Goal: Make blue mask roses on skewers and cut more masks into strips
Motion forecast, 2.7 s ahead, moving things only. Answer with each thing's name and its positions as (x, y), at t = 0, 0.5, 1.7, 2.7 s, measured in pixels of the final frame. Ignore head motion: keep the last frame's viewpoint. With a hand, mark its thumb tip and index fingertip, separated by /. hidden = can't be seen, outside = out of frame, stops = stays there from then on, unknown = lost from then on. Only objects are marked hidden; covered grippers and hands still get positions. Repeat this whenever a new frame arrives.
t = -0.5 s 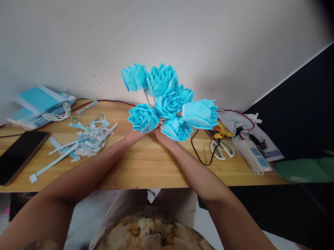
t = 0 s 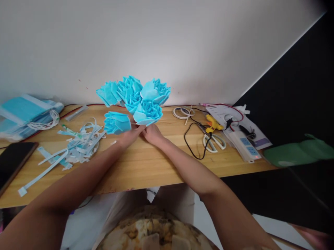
bunch of blue mask roses on skewers: (135, 104) (139, 100) (125, 103) (128, 102)
left hand: (150, 125)/(147, 121) (150, 121)/(147, 119) (141, 115)/(145, 125) (144, 116)/(142, 130)
right hand: (138, 125)/(136, 126) (138, 125)/(136, 126) (187, 121)/(187, 121) (185, 123)/(180, 119)

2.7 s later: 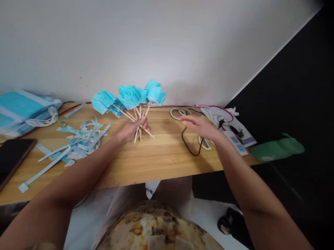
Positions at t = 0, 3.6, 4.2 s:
right hand: (183, 122)/(178, 118) (142, 125)/(142, 118) (149, 117)/(144, 112)

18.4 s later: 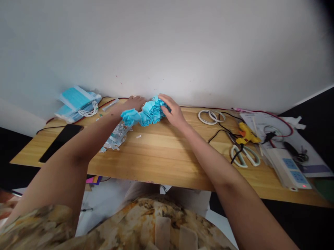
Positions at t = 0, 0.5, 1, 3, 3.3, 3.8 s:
bunch of blue mask roses on skewers: (147, 113) (142, 118) (150, 112) (155, 111) stops
left hand: (145, 109)/(146, 103) (140, 112)/(145, 99) (134, 106)/(138, 93) (146, 120)/(145, 107) (146, 120)/(147, 111) (146, 120)/(148, 113)
right hand: (162, 106)/(156, 97) (151, 125)/(144, 110) (132, 122)/(127, 119) (155, 97)/(155, 99) (156, 101)/(155, 100) (158, 89)/(159, 89)

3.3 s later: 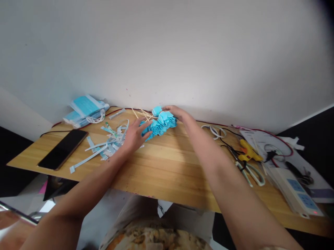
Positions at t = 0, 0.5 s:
right hand: (161, 113)/(159, 113) (164, 102)/(164, 103)

